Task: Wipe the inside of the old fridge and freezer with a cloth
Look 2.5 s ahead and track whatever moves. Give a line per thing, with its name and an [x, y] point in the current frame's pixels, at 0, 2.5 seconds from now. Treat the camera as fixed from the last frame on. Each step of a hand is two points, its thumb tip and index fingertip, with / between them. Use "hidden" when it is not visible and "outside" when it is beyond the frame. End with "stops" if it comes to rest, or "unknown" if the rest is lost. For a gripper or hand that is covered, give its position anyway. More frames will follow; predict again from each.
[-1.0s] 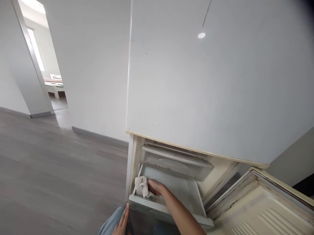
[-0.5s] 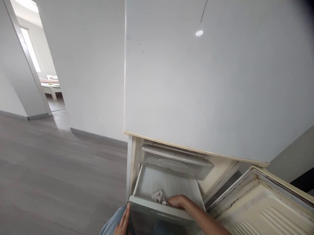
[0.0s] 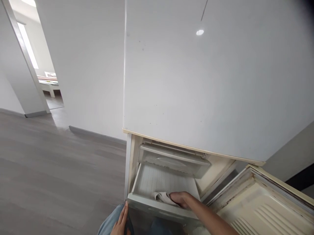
white cloth: [164, 198] [186, 211]
left hand: [124, 230]/[126, 204] [132, 218]/[127, 198]
right hand: [165, 199]/[168, 206] [186, 226]/[194, 213]

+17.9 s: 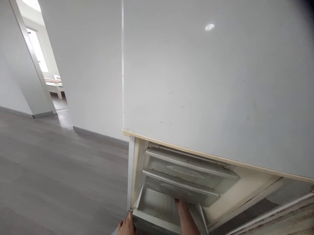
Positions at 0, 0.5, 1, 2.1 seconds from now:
white cloth: hidden [145, 196] [145, 206] [142, 199]
translucent freezer drawer: [168, 215] [171, 216] [174, 216] [173, 219]

